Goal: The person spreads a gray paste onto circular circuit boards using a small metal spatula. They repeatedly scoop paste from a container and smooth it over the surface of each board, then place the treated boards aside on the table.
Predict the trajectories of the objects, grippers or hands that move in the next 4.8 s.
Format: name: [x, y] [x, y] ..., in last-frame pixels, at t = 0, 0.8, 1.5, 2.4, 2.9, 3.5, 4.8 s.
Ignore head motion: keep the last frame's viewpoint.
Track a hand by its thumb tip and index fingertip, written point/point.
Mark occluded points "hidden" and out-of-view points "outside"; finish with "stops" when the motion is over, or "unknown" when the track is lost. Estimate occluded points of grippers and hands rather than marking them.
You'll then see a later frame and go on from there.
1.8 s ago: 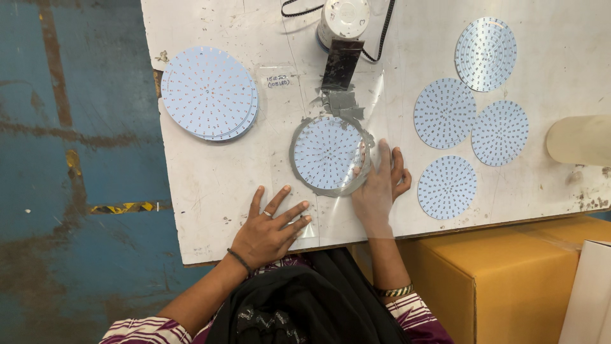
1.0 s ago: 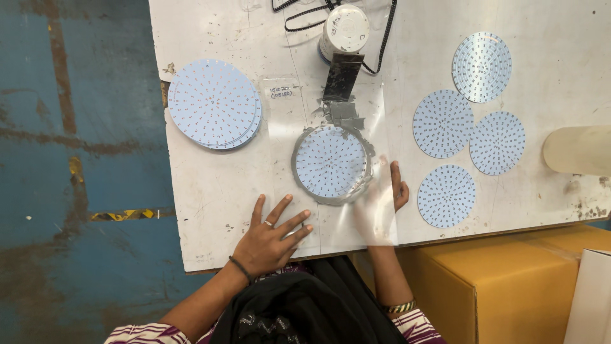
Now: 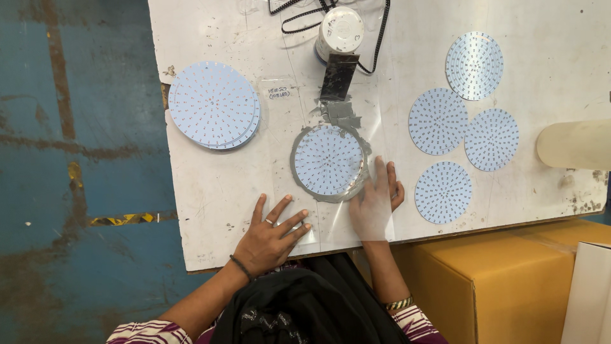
right hand: [358, 189]/[362, 169] [357, 183]/[377, 161] [350, 182]/[369, 164] [356, 186]/[368, 168] [357, 181]/[377, 161] [354, 187]/[361, 171] [355, 185]/[378, 161]

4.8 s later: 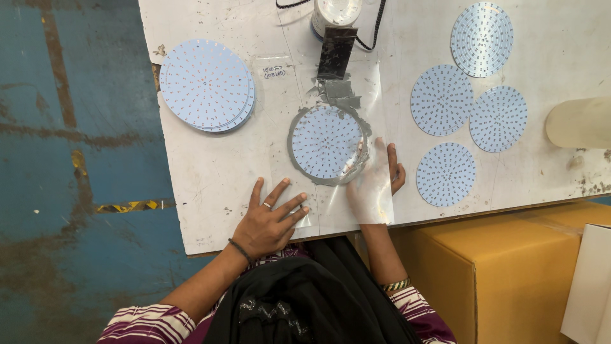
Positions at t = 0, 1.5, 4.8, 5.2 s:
flat metal spatula: [336, 54] [336, 54] [386, 104] [392, 136]
left hand: [293, 225]/[306, 210] [294, 223]/[306, 209] [311, 208]/[316, 196] [312, 209]/[317, 197]
right hand: [356, 169]/[379, 143] [361, 172]/[372, 145] [421, 105]/[399, 98] [412, 131]/[393, 131]

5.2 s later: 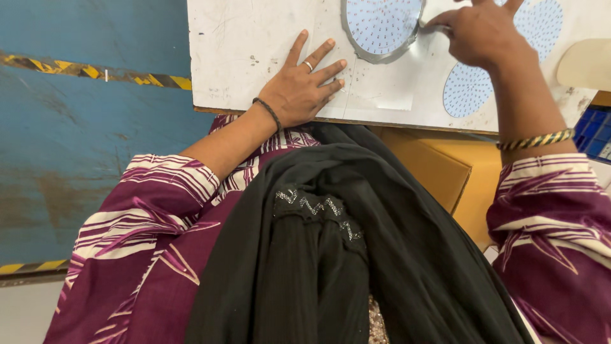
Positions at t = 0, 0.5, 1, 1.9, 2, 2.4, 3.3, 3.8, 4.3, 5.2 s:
flat metal spatula: [432, 29] [407, 36] outside [378, 91] [371, 98] [390, 63] outside [338, 22] [376, 73] [406, 44]
left hand: [332, 95]/[340, 83] [330, 98]/[339, 85] [329, 100]/[340, 85] [328, 105]/[339, 91] [327, 105]/[338, 92] [328, 104]/[338, 91] [330, 108]/[341, 93] [324, 103]/[335, 88] [324, 105]/[330, 92] [327, 103]/[337, 84]
right hand: [448, 31]/[426, 29] [421, 53]/[402, 38] outside [392, 103]/[379, 83] [379, 108]/[371, 87] [396, 76]/[387, 57] outside [354, 34]/[338, 21] [393, 75]/[375, 78] [419, 47]/[404, 41]

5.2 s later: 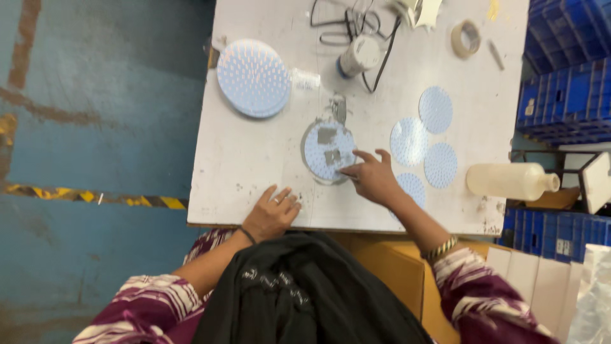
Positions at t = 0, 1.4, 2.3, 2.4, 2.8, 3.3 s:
flat metal spatula: [347, 174] [326, 130] [327, 184] [332, 184] [316, 162] [314, 171]
right hand: [355, 177]/[345, 172] [337, 139]/[328, 132] [341, 189]/[330, 186] [346, 183]/[335, 183] [326, 167]/[314, 158] [323, 174]/[312, 168]

